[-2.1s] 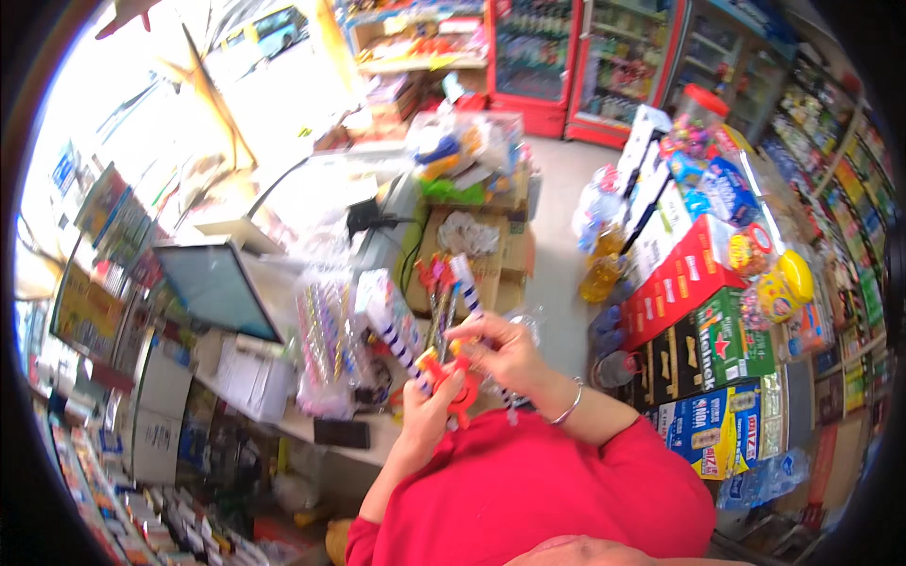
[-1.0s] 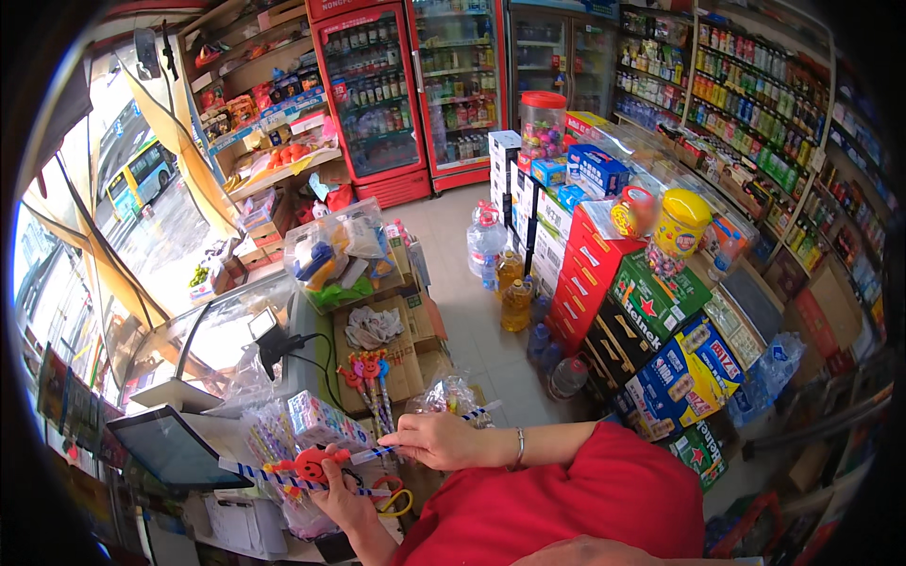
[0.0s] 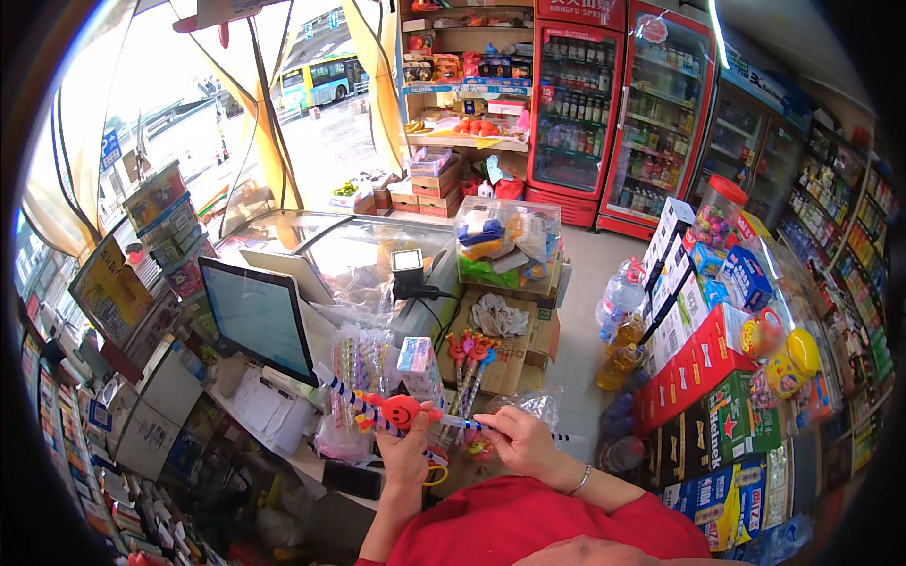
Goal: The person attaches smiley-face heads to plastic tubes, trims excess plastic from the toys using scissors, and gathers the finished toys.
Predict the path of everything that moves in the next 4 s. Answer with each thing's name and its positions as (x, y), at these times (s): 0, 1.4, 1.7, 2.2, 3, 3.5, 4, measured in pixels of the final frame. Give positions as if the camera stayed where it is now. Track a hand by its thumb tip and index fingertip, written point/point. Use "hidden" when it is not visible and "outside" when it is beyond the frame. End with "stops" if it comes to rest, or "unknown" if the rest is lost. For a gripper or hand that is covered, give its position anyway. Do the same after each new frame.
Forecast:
red smiley-face toy head: (401, 412) (422, 415) (430, 421) (431, 421) (439, 426) (433, 427) (429, 408)
blue-and-white striped tube: (507, 430) (501, 438) (497, 433) (496, 441) (501, 441) (523, 441) (530, 433)
blue-and-white striped tube: (374, 416) (396, 416) (405, 423) (407, 423) (410, 423) (403, 425) (403, 412)
left hand: (422, 413)/(412, 404) (445, 421)/(434, 409) (454, 425)/(447, 414) (455, 429)/(449, 418) (464, 431)/(459, 421) (461, 432)/(452, 419) (457, 416)/(449, 403)
right hand: (488, 433)/(480, 417) (486, 440)/(490, 438) (493, 432)/(491, 428) (487, 445)/(490, 443) (485, 446)/(486, 438) (483, 436)/(487, 426) (485, 426)/(487, 420)

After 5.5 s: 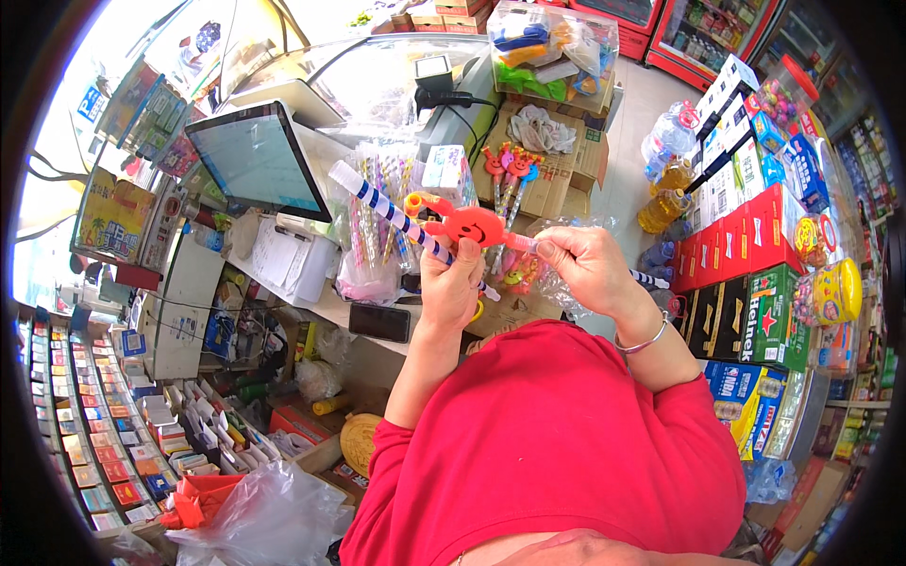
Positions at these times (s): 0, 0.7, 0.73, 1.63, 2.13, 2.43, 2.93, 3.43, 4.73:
red smiley-face toy head: (474, 228) (469, 222) (468, 223) (429, 211) (520, 91) (526, 128) (521, 165) stops
blue-and-white striped tube: (595, 263) (593, 256) (593, 254) (534, 277) (552, 184) (536, 197) (506, 213) stops
blue-and-white striped tube: (413, 231) (412, 230) (411, 231) (409, 246) (415, 242) (425, 256) (428, 271) (432, 263) (422, 275)
left hand: (468, 240)/(469, 221) (466, 235)/(461, 245) (466, 235)/(460, 246) (461, 237)/(463, 226) (456, 238)/(457, 218) (440, 252)/(449, 235) (426, 268)/(438, 252) (431, 265)/(444, 251) (426, 281)/(435, 268)
right hand: (540, 246)/(539, 260) (531, 247)/(536, 234) (530, 247)/(535, 234) (527, 276)/(523, 271) (567, 245)/(551, 242) (536, 219)/(527, 224) (578, 199)/(577, 191) (543, 273)/(537, 261) (555, 251)/(555, 255)

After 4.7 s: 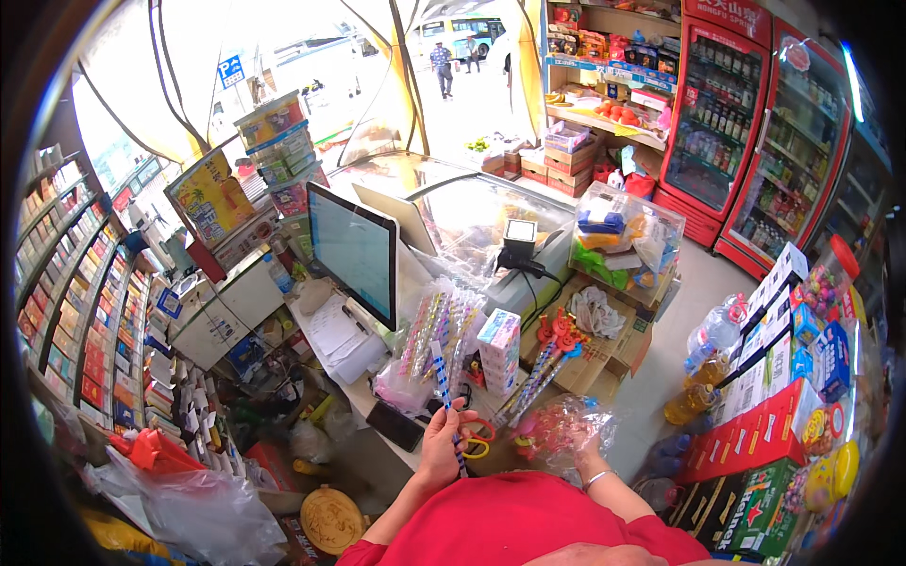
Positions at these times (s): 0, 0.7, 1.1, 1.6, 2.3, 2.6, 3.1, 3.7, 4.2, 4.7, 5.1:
blue-and-white striped tube: (449, 405) (465, 403) (515, 388) (525, 397) (531, 419) (544, 423) (575, 430) (577, 447) (558, 452) (551, 459) (550, 461)
pink smiley-face toy head: hidden (643, 423) (593, 407) (536, 428) (533, 450) (537, 456) (493, 383) (496, 391) (503, 398) (508, 404) (509, 405)
left hand: (450, 411)/(461, 403) (472, 400)/(482, 395) (525, 398)/(537, 392) (545, 431)/(544, 421) (542, 459)/(539, 448) (544, 463)/(539, 451) (491, 379)/(498, 373) (497, 391)/(500, 382) (506, 400)/(510, 389) (507, 405)/(512, 395) (509, 406)/(513, 396)
right hand: (570, 422)/(569, 426) (664, 418)/(667, 413) (624, 403)/(628, 391) (570, 412)/(570, 398) (544, 422)/(547, 414) (563, 407)/(558, 395) (565, 425)/(564, 411) (547, 430)/(549, 417) (540, 436)/(534, 437) stops

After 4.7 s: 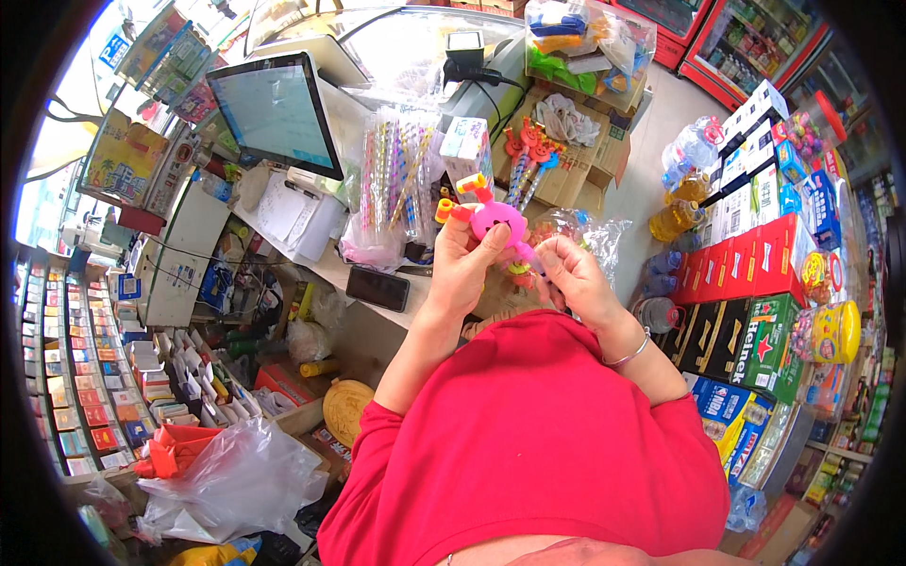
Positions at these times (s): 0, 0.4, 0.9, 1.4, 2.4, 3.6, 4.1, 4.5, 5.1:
blue-and-white striped tube: (563, 284) (563, 287) (566, 281) (572, 277) (594, 274) (554, 240) (549, 188) (529, 201) (529, 201)
pink smiley-face toy head: (498, 225) (500, 226) (502, 228) (496, 224) (478, 218) (502, 145) (566, 129) (561, 150) (561, 150)
left hand: (497, 226)/(500, 213) (500, 227)/(501, 214) (502, 228)/(503, 214) (499, 223)/(497, 210) (474, 216)/(483, 207) (437, 188)/(431, 163) (477, 277)/(474, 260) (491, 297)/(487, 281) (516, 308)/(512, 291)
right hand: (543, 254)/(539, 266) (543, 253)/(536, 266) (531, 263)/(534, 267) (540, 249)/(539, 256) (539, 253)/(541, 238) (564, 244)/(554, 242) (546, 171)/(547, 184) (650, 185)/(649, 180) (529, 279)/(518, 251)

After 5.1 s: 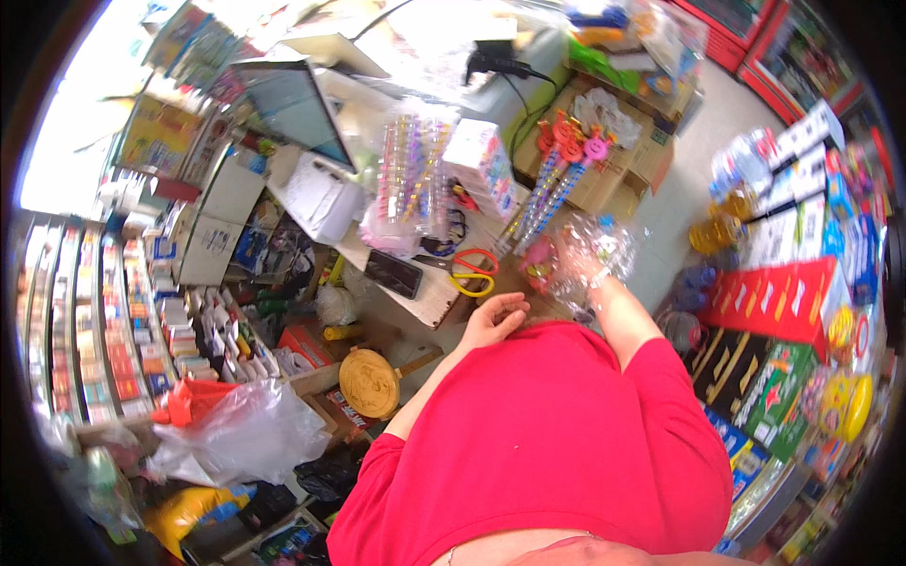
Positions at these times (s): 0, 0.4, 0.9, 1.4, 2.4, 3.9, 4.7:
red smiley-face toy head: hidden hidden (598, 281) (617, 250) (424, 319) (438, 247) (545, 193)
silver-and-white striped tube: hidden hidden hidden hidden (428, 82) (716, 3) (665, 275)
clear plastic bag of toy heads: (575, 260) (565, 274) (565, 276) (573, 269) stops
left hand: (519, 314)/(521, 296) (499, 309)/(499, 294) (500, 301)/(501, 285) (548, 299)/(544, 250) (440, 317)/(426, 309) (456, 252)/(453, 241) (572, 214)/(565, 194)
right hand: (547, 281)/(540, 250) (532, 290)/(531, 260) (582, 292)/(582, 271) (651, 213)/(623, 232) (434, 84)/(433, 84) (761, 10)/outside (609, 248)/(612, 227)

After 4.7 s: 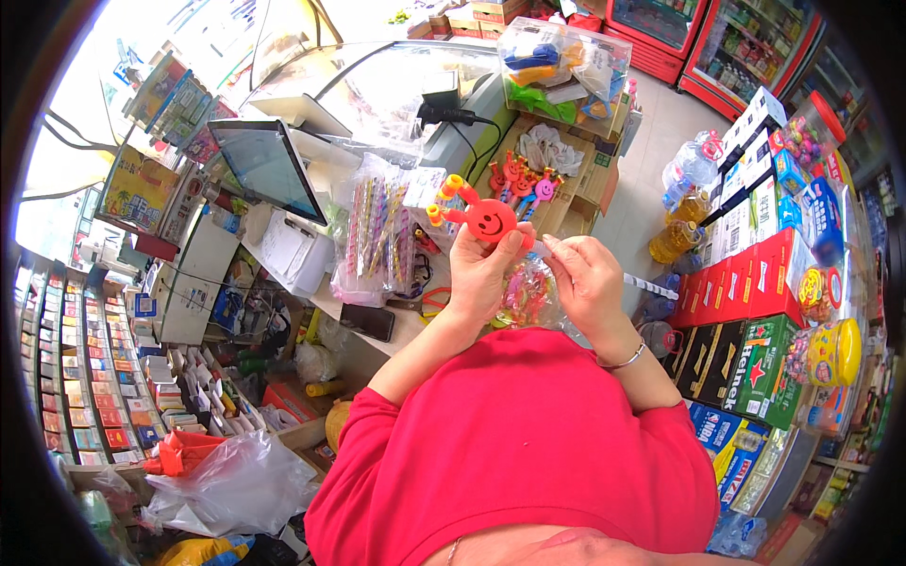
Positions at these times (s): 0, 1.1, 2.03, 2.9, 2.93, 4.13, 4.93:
red smiley-face toy head: (490, 221) (536, 239) (515, 244) (507, 247) (507, 247) (516, 261) (567, 138)
silver-and-white striped tube: (609, 273) (585, 305) (612, 315) (612, 307) (612, 307) (588, 326) (551, 205)
left hand: (515, 235)/(508, 219) (551, 259)/(551, 245) (537, 257)/(536, 244) (519, 246)/(525, 241) (516, 245)/(523, 240) (517, 272)/(535, 253) (471, 286)/(469, 271)
right hand: (554, 259)/(552, 240) (569, 285)/(566, 300) (568, 285)/(572, 280) (567, 287)/(571, 278) (568, 286)/(572, 275) (563, 296)/(552, 316) (545, 189)/(550, 200)

